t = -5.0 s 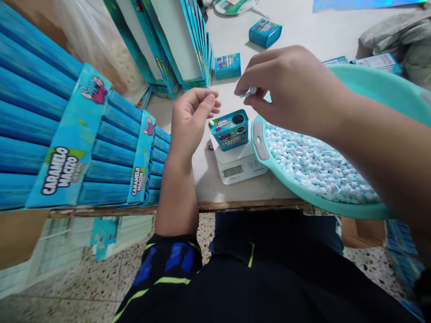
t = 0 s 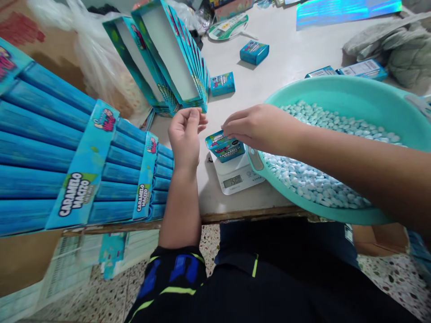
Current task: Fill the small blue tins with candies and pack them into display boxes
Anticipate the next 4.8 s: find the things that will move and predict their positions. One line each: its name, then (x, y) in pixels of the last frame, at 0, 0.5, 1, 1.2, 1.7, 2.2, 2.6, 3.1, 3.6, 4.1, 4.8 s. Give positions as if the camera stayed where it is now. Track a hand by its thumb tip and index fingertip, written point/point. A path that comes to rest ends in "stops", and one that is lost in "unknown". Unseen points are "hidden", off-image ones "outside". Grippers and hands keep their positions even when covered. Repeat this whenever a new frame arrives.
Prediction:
left hand: (197, 107)/(200, 115) (195, 105)/(200, 114) (195, 105)/(200, 115) (197, 106)/(201, 117) (200, 108)/(204, 117) (199, 108)/(201, 115) (195, 107)/(193, 109) (196, 109)/(192, 109) (191, 109)/(186, 108) (194, 110)/(190, 109) (194, 109)/(191, 110)
right hand: (231, 135)/(227, 143) (246, 109)/(243, 111) (266, 142)/(271, 132) (265, 142)/(274, 136) (277, 136)/(278, 138) (276, 137)/(278, 139) (281, 136)/(280, 139) (282, 130)/(281, 137) (233, 126)/(224, 132) (260, 101)/(262, 105) (260, 137)/(276, 137)

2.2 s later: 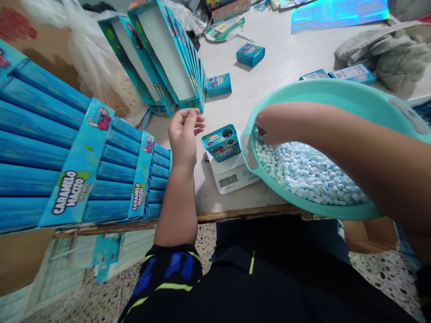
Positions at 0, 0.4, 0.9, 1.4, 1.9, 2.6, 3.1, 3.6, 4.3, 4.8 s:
left hand: (195, 109)/(197, 116) (191, 107)/(189, 109) (192, 110)/(188, 110) (187, 109)/(182, 109) (190, 111)/(186, 110) (190, 110)/(187, 111) (188, 109)/(187, 111) (189, 111)/(187, 112) (190, 111)/(187, 112) (192, 112)/(191, 112)
right hand: (270, 137)/(272, 139) (275, 137)/(275, 140) (276, 131)/(275, 137) (228, 127)/(219, 132) (255, 103)/(256, 107) (255, 138)/(270, 138) (260, 130)/(267, 132) (237, 121)/(232, 131) (230, 126)/(220, 135) (227, 130)/(209, 127)

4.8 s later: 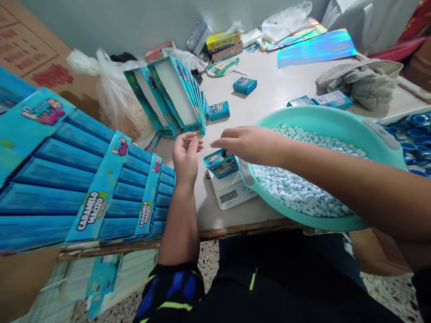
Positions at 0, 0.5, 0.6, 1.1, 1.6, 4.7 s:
left hand: (197, 136)/(195, 136) (199, 137)/(197, 136) (198, 138)/(197, 137) (199, 140)/(200, 137) (171, 132)/(131, 120) unknown
right hand: (226, 151)/(210, 148) (259, 154)/(247, 137) (258, 156)/(245, 139) (258, 151)/(246, 141) (255, 158)/(243, 145) (322, 39)/(338, 38)

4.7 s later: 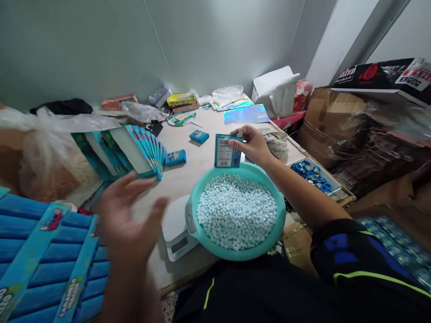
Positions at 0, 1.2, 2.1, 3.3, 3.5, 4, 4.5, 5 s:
small blue candy tin: (228, 151) (218, 177) (218, 184) (223, 195) stops
handful of white and blue candies: hidden hidden (240, 176) (230, 177) (229, 178) (226, 183) (223, 189) (216, 189)
right hand: (228, 144)/(239, 140) (219, 226)/(213, 199) (225, 182)/(230, 176) (218, 177)/(226, 176) (217, 177)/(226, 177) (228, 167)/(227, 177) (227, 166)/(224, 180) (219, 173)/(223, 190)

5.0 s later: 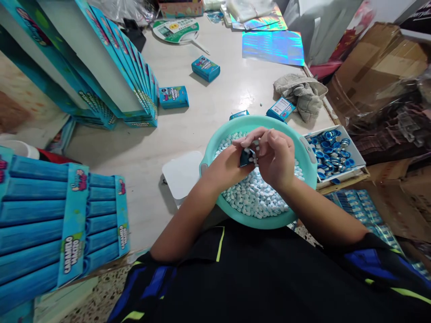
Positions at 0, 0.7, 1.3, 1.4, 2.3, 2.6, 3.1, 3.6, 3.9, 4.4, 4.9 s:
small blue candy tin: (246, 157) (246, 156) (250, 151) (250, 152) (249, 158) (249, 157) (250, 154) (254, 152) (182, 133) (179, 162) (179, 162)
small blue candy tin: (205, 68) (205, 68) (205, 68) (205, 68) (205, 68) (205, 68) (205, 68) (205, 68) (205, 68) (205, 68) (200, 61)
handful of white and blue candies: hidden hidden (256, 174) (256, 173) (251, 151) (250, 156) hidden hidden hidden hidden hidden
left hand: (251, 162)/(258, 155) (254, 162)/(257, 143) (256, 158)/(256, 139) (256, 158)/(256, 139) (255, 167)/(264, 147) (256, 163)/(263, 153) (253, 163)/(258, 142) (255, 162)/(258, 140) (199, 144)/(182, 117) (178, 108)/(171, 85) (213, 85)/(199, 65)
right hand: (271, 126)/(259, 153) (251, 153)/(246, 156) (250, 185)/(251, 176) (255, 180)/(252, 177) (266, 133)/(260, 144) (282, 126)/(258, 147) (259, 145)/(253, 148) (276, 135)/(273, 131) (256, 148)/(252, 141) (247, 154)/(242, 148) (256, 143)/(253, 140)

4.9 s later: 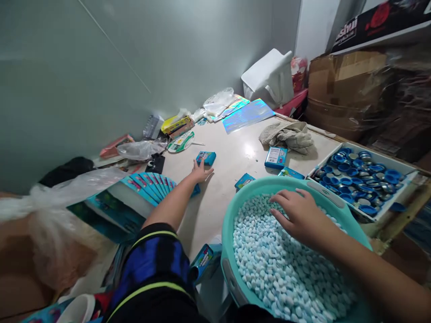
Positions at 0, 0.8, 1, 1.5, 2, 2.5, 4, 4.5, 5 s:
small blue candy tin: (204, 261) (204, 261) (204, 261) (200, 257) (267, 227) (280, 240) (269, 237) (280, 238) (272, 234)
small blue candy tin: (195, 189) (210, 220) (209, 225) stops
small blue candy tin: (206, 159) (233, 192) stops
handful of white and blue candies: hidden hidden hidden hidden (297, 250) (289, 230) hidden hidden hidden
left hand: (220, 168)/(206, 159) (211, 214)/(211, 204) (181, 253)/(181, 234) (213, 267)/(194, 256) (277, 233)/(262, 216) (298, 252)/(285, 228) (281, 242)/(267, 225) (282, 248)/(278, 228) (278, 247)/(269, 229)
right hand: (275, 210)/(270, 207) (288, 266)/(276, 248) (292, 277)/(279, 249) (298, 300)/(285, 258) (288, 260)/(285, 251) (284, 209)/(281, 207) (277, 222)/(267, 213) (291, 221)/(281, 217) (291, 216)/(279, 207)

